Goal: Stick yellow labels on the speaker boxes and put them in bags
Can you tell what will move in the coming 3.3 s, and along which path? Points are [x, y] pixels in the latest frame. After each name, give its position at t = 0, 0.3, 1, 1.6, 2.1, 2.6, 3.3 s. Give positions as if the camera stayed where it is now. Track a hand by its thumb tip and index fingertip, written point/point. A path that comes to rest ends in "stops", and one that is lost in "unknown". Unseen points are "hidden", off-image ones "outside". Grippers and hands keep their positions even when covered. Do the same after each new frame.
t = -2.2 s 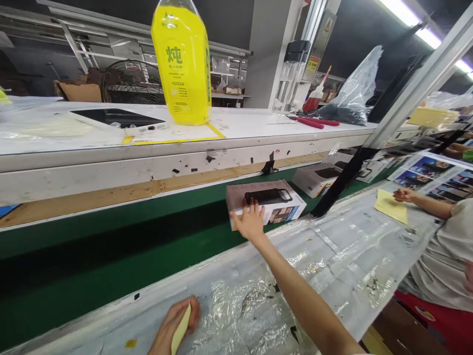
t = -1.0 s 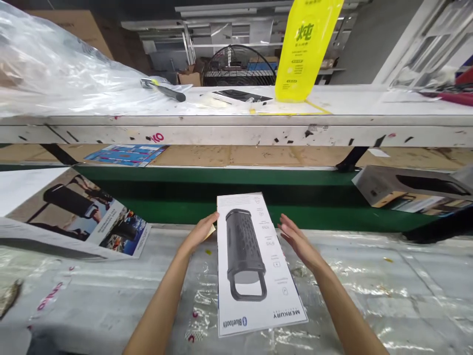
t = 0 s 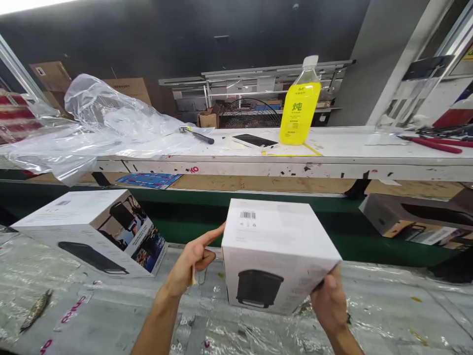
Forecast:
white speaker box: [273, 254] [271, 273] stops
yellow label sheet: [194, 273] [198, 225] [279, 194] [280, 188] [270, 189] [261, 189] [203, 283]
left hand: [201, 238]/[224, 232] [205, 192]/[199, 212] [275, 190]/[276, 194] [284, 187]/[278, 203] [275, 185]/[274, 194] [264, 179]/[265, 189] [205, 276]/[205, 276]
right hand: [324, 270]/[313, 236] [364, 256]/[332, 207] [289, 187]/[298, 172] [293, 187]/[290, 186] [283, 185]/[279, 181] [277, 192]/[275, 193] [225, 245]/[228, 252]

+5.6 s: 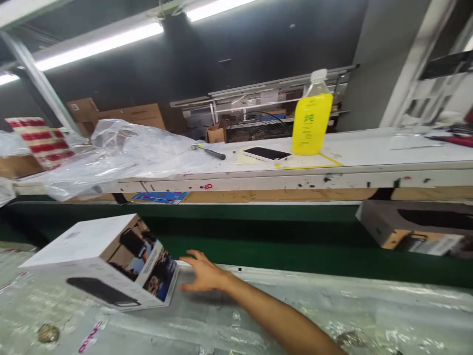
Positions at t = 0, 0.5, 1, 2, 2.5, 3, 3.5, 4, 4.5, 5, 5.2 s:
white speaker box: [418, 228] [434, 221] [390, 232] [291, 297] [284, 298] [307, 272] [312, 297] stops
yellow label sheet: hidden hidden [275, 314] [233, 264] [241, 260] [215, 273] [335, 259] [329, 239] [324, 235] [211, 271] [219, 321]
right hand: [183, 296]/[179, 257] [384, 230]/[396, 216] [324, 244]/[334, 226] [329, 268]/[325, 252] [306, 280]/[305, 255] [363, 321]/[357, 275] [333, 281]/[333, 270] [348, 238]/[351, 235] [335, 239]/[336, 245] [267, 258]/[269, 263] [259, 260]/[262, 267]

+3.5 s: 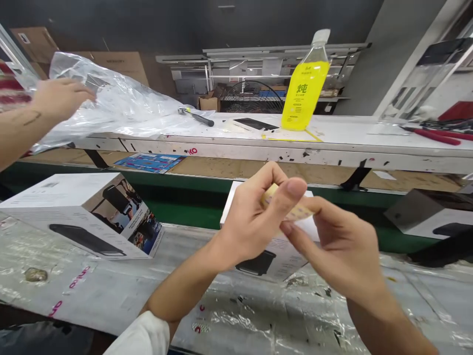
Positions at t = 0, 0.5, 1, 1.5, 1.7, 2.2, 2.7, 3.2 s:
yellow label sheet: [288, 204] [289, 193] [285, 188] [189, 221] [194, 260] [215, 257] [193, 251] [176, 223]
left hand: [301, 182]/[281, 202] [294, 195]/[295, 195] [284, 189]/[267, 211] [184, 215]/[184, 214] [197, 245]/[194, 249] [215, 246]/[214, 252] [202, 229]/[203, 245] [182, 196]/[185, 212]
right hand: [285, 224]/[286, 216] [304, 192]/[305, 187] [294, 193]/[293, 196] [238, 211]/[239, 215] [231, 213]/[233, 219] [230, 215]/[230, 213] [232, 212]/[229, 207] [219, 190]/[219, 190]

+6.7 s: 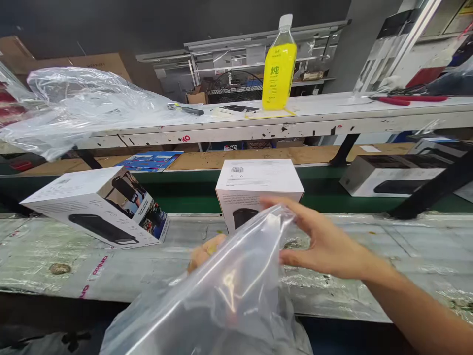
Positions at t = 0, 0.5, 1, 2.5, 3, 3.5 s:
yellow label sheet: hidden [233, 269] [232, 268] hidden hidden [211, 240]
clear plastic bag: [214, 296] [258, 265] [272, 273] [222, 247] [251, 210] [271, 185]
right hand: [273, 258]/[259, 208] [310, 220]/[311, 227] [345, 185]/[341, 196] [290, 154]/[293, 166] unknown

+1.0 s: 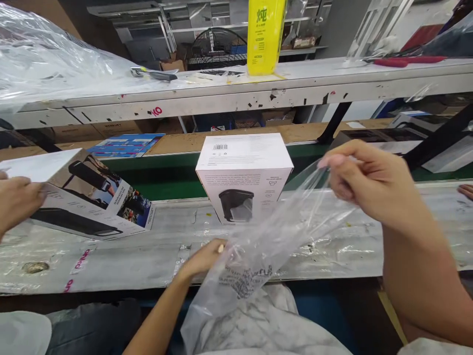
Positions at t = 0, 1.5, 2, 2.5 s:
yellow label sheet: [220, 248] hidden hidden [198, 223]
clear plastic bag: [259, 251] [208, 230] [238, 190] [259, 164]
right hand: [337, 153]/[331, 167] [278, 127]/[281, 141] unknown

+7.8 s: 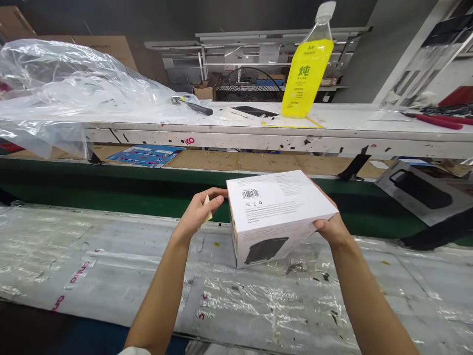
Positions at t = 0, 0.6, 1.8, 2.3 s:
white speaker box: [277, 217] [281, 222] [277, 241] [277, 241]
yellow label sheet: [208, 207] [201, 194] [279, 169] [205, 169]
left hand: [226, 197]/[231, 194] [207, 174]/[205, 185] [280, 173]/[276, 179] [193, 165]/[196, 181]
right hand: [315, 222]/[302, 176] [341, 240]/[332, 176] [293, 171]/[290, 167] [252, 202]/[257, 207]

